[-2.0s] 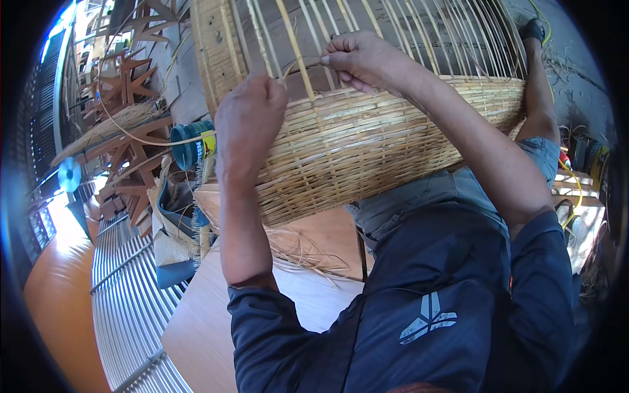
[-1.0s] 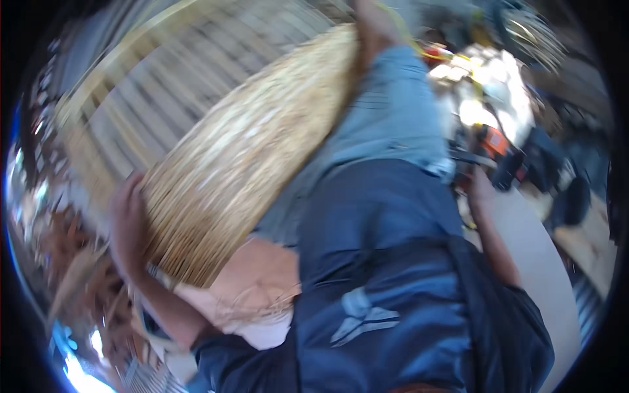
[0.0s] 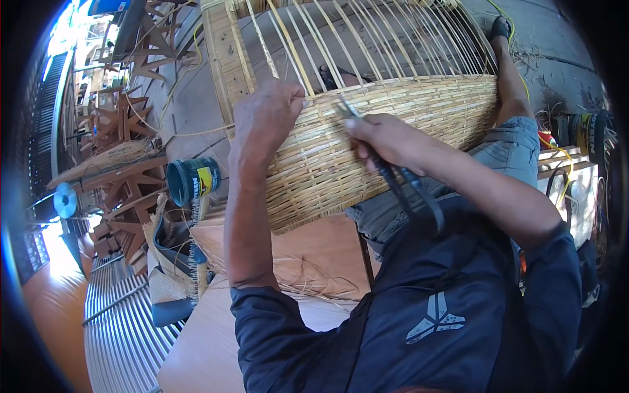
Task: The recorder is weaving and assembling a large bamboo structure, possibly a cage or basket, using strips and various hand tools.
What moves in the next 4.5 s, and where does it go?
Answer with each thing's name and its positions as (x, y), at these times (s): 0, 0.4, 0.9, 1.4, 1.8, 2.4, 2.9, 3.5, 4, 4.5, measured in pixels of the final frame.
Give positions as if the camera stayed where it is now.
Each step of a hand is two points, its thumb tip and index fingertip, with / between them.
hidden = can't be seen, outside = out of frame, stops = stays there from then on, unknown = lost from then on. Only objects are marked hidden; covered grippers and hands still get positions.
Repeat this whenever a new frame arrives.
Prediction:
long thin bamboo strip: (172, 136) (169, 134) (166, 132) (153, 128) (153, 126) (157, 130) stops
black-handled shears: (385, 169) (374, 170) (518, 256) (519, 249) stops
short pale bamboo piece: hidden hidden hidden hidden hidden hidden (588, 92) outside hidden hidden
left hand: (302, 97)/(299, 92) (293, 99)/(290, 91) (276, 108)/(280, 98) (273, 110)/(272, 104) (274, 109)/(272, 103) (272, 106)/(270, 94) (590, 107)/(578, 106) outside (421, 16)/(416, 19) (433, 38)/(430, 40)
right hand: (346, 123)/(361, 148) (327, 99)/(339, 116) (532, 217)/(532, 223) (564, 195)/(561, 199) (563, 202)/(559, 205) (595, 202)/(591, 202) (599, 121)/(592, 119) (589, 202)/(588, 200) (581, 198)/(579, 202) (582, 204)/(580, 205)

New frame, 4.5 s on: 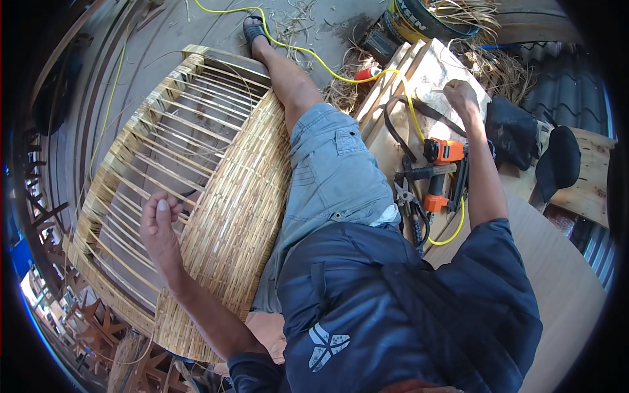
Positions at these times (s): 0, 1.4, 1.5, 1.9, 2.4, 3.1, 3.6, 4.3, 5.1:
short pale bamboo piece: (444, 88) (164, 269) (160, 270) (159, 283) (158, 289) (154, 282) (158, 286) hidden hidden
left hand: (161, 200)/(166, 192) (156, 301)/(158, 298) (155, 301)/(158, 298) (157, 303)/(158, 298) (157, 306)/(153, 298) (157, 306)/(158, 300) (157, 307)/(158, 300) (157, 311)/(157, 308) (155, 306)/(154, 303)
right hand: (449, 89)/(448, 91) (171, 262)/(167, 262) (167, 263)/(164, 263) (165, 271)/(162, 270) (164, 275)/(161, 274) (160, 267)/(158, 266) (163, 272)/(161, 272) (235, 165)/(228, 155) (167, 261)/(166, 254)

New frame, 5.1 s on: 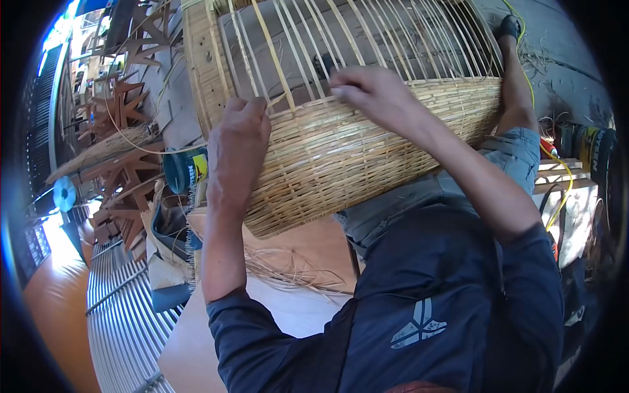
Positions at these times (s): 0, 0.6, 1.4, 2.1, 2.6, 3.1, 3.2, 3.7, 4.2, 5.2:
long thin bamboo strip: (147, 150) (148, 150) (155, 151) (137, 170) (136, 190) (136, 159) (136, 163) (141, 154) (138, 160) (136, 169)
left hand: (264, 113)/(263, 108) (269, 117)/(270, 111) (260, 125)/(267, 107) (184, 142)/(200, 148) (182, 151)/(203, 157) (194, 141)/(207, 149) (191, 142)/(206, 149) (190, 146)/(206, 158) (194, 148)/(206, 158) (196, 149)/(208, 154)
right hand: (343, 88)/(340, 81) (303, 101)/(300, 101) (319, 110)/(305, 100) (273, 115)/(272, 113) (284, 117)/(273, 120) (269, 75)/(266, 75) (278, 80)/(275, 80) (262, 111)/(258, 115) (262, 112)/(261, 118) (248, 136)/(240, 133)

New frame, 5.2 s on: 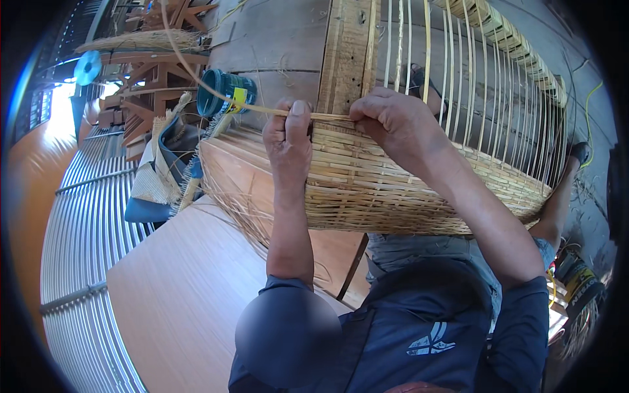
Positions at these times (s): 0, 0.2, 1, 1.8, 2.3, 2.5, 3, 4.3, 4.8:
woven bamboo panel on wooden frame: (432, 138) (432, 138) (433, 128) hidden (559, 148) (537, 159) (530, 180) (530, 210) (533, 188)
long thin bamboo strip: (201, 84) (214, 80) (264, 112) (604, 249) (433, 377) (449, 358) (453, 349) (577, 324) (546, 311)
left hand: (295, 103)/(305, 115) (300, 102)/(307, 108) (303, 117)/(323, 121) unknown
right hand: (363, 125)/(354, 116) (366, 124)/(359, 113) (436, 134)/(433, 124) unknown

